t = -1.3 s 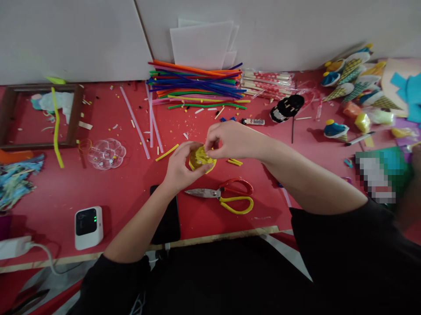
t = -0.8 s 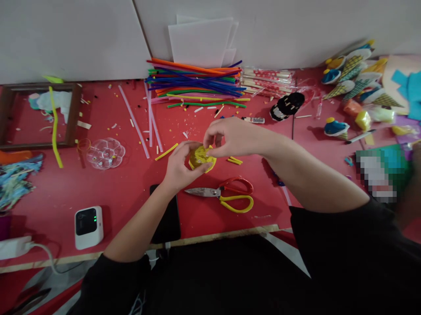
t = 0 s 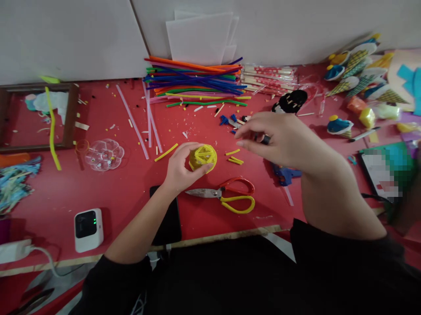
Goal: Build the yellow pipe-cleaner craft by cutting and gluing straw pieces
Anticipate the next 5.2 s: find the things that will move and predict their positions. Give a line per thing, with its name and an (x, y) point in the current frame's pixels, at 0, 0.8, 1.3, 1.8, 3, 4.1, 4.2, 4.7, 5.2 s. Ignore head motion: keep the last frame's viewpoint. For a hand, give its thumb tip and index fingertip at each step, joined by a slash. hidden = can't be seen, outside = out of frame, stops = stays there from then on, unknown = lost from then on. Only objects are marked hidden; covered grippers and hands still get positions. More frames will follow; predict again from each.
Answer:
yellow pipe-cleaner craft: (203, 157) (203, 158) (204, 159) (204, 162) (209, 165) stops
blue hot glue gun: (284, 173) (284, 173) (285, 171) (286, 185) (244, 185) (259, 182) (259, 182) (260, 182) (256, 180)
left hand: (211, 164)/(203, 149) (211, 163)/(203, 149) (207, 163)/(199, 147) (211, 171)/(206, 153) (215, 180)/(214, 160) stops
right hand: (238, 142)/(232, 144) (232, 154)/(230, 158) (290, 174)/(283, 168) (271, 188)/(269, 176) (242, 190)/(240, 186) (255, 188)/(251, 183) stops

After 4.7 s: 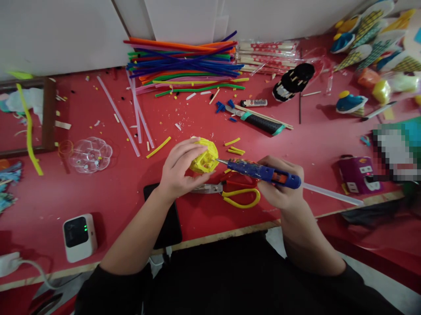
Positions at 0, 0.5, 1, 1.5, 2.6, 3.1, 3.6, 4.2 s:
blue hot glue gun: (264, 172) (260, 171) (287, 169) (287, 174) stops
left hand: (212, 172)/(209, 148) (212, 172)/(209, 149) (207, 163)/(201, 141) (207, 162)/(200, 142) (209, 167)/(201, 144) (211, 167)/(203, 147) stops
right hand: (258, 179)/(256, 177) (256, 178)/(254, 174) (301, 167)/(283, 163) (235, 164)/(237, 171) unknown

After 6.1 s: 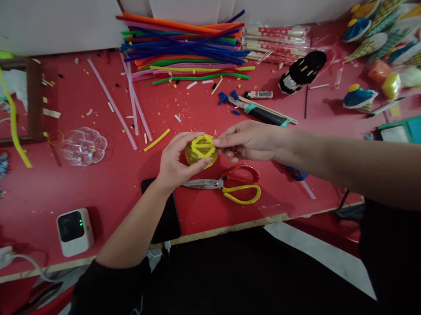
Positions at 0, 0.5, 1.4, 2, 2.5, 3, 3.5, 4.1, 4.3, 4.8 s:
left hand: (210, 159)/(204, 137) (210, 159)/(205, 138) (211, 160)/(205, 137) (213, 168)/(211, 142) (214, 169)/(210, 146) (214, 170)/(211, 146) (215, 168)/(212, 141) (214, 166)/(205, 138) (216, 174)/(207, 140) (213, 166)/(208, 136)
right hand: (204, 150)/(218, 149) (203, 150)/(218, 150) (212, 145)/(225, 148) (200, 146)/(195, 149) (199, 146)/(212, 141) (199, 149)/(198, 152) (201, 106)/(210, 101) (239, 110)/(255, 122) (246, 123)/(259, 125) (270, 138)/(283, 151)

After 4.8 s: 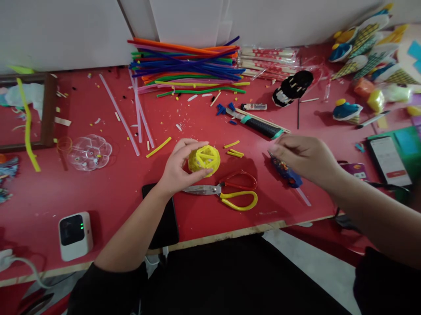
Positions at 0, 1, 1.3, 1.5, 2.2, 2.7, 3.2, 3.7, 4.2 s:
left hand: (211, 172)/(207, 144) (206, 166)/(187, 138) (207, 168)/(194, 147) (202, 162)/(195, 145) (210, 174)/(208, 149) (211, 176)/(212, 154) (208, 170)/(206, 149) (206, 169)/(205, 150) (203, 167)/(206, 151)
right hand: (264, 147)/(277, 159) (209, 163)/(207, 154) (211, 162)/(209, 151) (207, 167)/(204, 149) (206, 178)/(213, 158) (208, 178)/(215, 161) (275, 162)/(281, 148) (299, 167)/(284, 161) (264, 170)/(266, 160)

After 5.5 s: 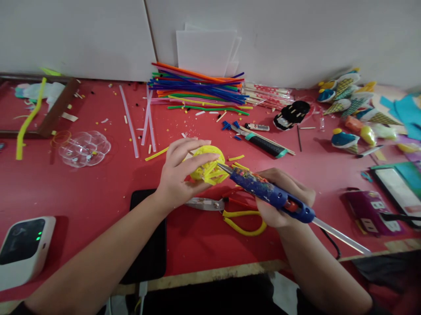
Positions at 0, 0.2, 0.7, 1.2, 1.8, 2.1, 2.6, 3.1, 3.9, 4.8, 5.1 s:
yellow pipe-cleaner craft: (210, 165) (210, 165) (209, 163) (206, 161) (203, 157) (203, 157) (203, 156) (201, 156) (193, 152) (193, 153) (196, 154)
blue hot glue gun: (270, 192) (270, 192) (271, 191) (279, 187) (262, 197) (262, 197) (262, 197) (263, 196) (281, 167) (312, 184) (312, 184)
short yellow pipe-cleaner piece: (239, 169) (239, 169) (239, 169) (239, 169) (239, 169) (239, 169) (239, 169) (239, 169) (239, 169) (242, 152) (244, 143)
left hand: (215, 179)/(217, 158) (216, 180)/(218, 158) (216, 175)/(215, 157) (212, 171)/(212, 152) (205, 170)/(206, 146) (205, 169)/(205, 146) (206, 168)/(206, 145) (204, 167)/(205, 145) (202, 160)/(194, 140) (204, 160)/(195, 140) (205, 162)/(199, 141)
right hand: (261, 194)/(255, 188) (259, 194)/(255, 188) (262, 193)/(257, 187) (265, 189)/(261, 179) (254, 201)/(250, 191) (256, 199)/(252, 191) (257, 199)/(254, 192) (257, 197)/(254, 190) (292, 181)/(278, 163) (239, 170)/(245, 174) (239, 141)/(240, 144)

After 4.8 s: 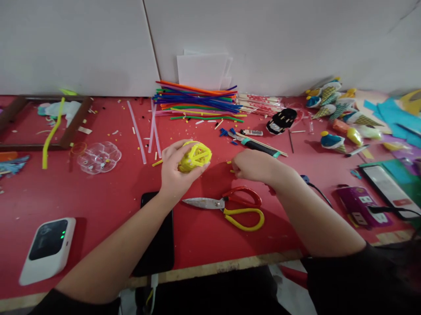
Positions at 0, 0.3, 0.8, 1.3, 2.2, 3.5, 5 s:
yellow pipe-cleaner craft: (195, 157) (198, 158) (196, 158) (196, 158) (196, 157) (206, 161) (198, 157)
blue hot glue gun: (303, 179) (303, 179) (303, 179) (303, 179) (280, 178) (255, 193) (292, 181)
short yellow pipe-cleaner piece: (236, 154) (237, 147) (206, 152) (206, 153) (221, 181) stops
left hand: (205, 164)/(197, 146) (206, 166)/(200, 147) (207, 164)/(199, 147) (208, 164)/(198, 146) (205, 162)/(198, 145) (215, 173)/(211, 151) (206, 166)/(201, 145)
right hand: (237, 172)/(243, 175) (234, 146)/(234, 149) (206, 151)/(208, 153) (210, 150)/(209, 153) (296, 184)/(284, 174) (247, 202)/(248, 198) (278, 193)/(281, 172)

